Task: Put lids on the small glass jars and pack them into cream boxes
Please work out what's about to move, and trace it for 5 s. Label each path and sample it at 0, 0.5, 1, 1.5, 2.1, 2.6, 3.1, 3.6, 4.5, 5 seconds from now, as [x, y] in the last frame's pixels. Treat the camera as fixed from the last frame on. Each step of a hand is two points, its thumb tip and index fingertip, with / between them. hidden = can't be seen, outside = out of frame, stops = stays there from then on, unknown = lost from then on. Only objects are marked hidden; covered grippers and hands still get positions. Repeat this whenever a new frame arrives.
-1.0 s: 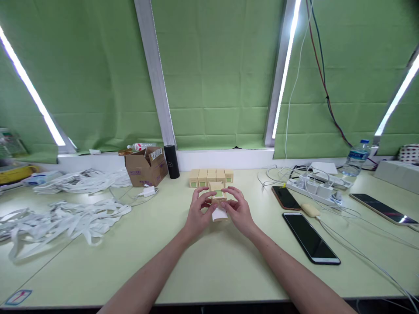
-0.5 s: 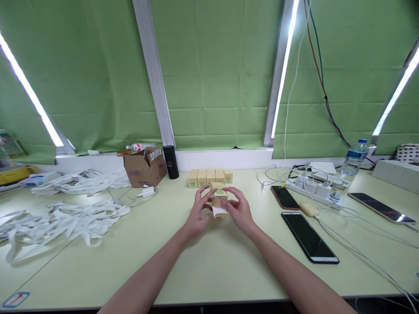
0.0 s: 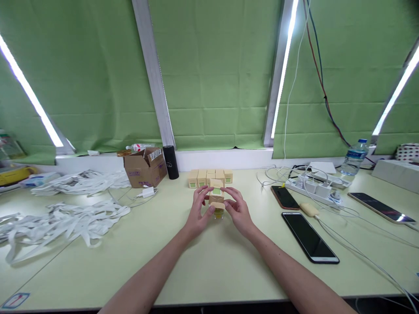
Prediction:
small cream cardboard box: [217, 199] [214, 198] [213, 198] [215, 198] [216, 197] [215, 197] [215, 196] [213, 186] [204, 202] [205, 203]
left hand: [213, 205]/[214, 189] [210, 201]/[211, 192] [209, 200]/[211, 193] [212, 201]/[212, 194] [212, 202]/[212, 194] [211, 200]/[212, 196] [211, 202]/[211, 193] [208, 199]/[208, 187] [204, 204]/[199, 194] [201, 194]/[202, 191]
right hand: [224, 201]/[222, 190] [221, 205]/[220, 191] [219, 207]/[219, 192] [221, 203]/[220, 191] [220, 206]/[220, 191] [221, 203]/[219, 193] [220, 204]/[219, 190] [221, 209]/[222, 187] [224, 216]/[220, 198] [223, 215]/[220, 199]

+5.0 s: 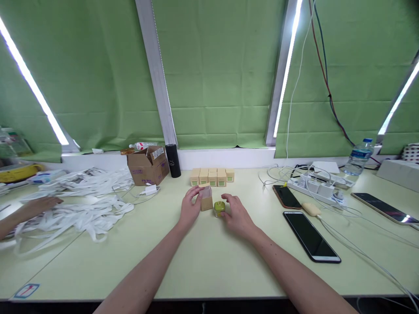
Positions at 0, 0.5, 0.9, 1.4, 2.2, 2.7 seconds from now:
small cream cardboard box: [206, 201] [207, 205] [210, 205] [217, 213] [217, 216] [218, 217]
small glass jar with yellow-green lid: [219, 208] [219, 208] [229, 196] [221, 198] [219, 207] [217, 210]
left hand: [202, 192]/[204, 190] [202, 196]/[204, 188] [202, 197]/[204, 188] [213, 203]/[218, 197] [212, 206]/[217, 195] [212, 207]/[217, 196]
right hand: [224, 213]/[221, 197] [224, 211]/[219, 204] [230, 199]/[231, 190] [224, 205]/[223, 191] [223, 214]/[218, 205] [223, 205]/[219, 208]

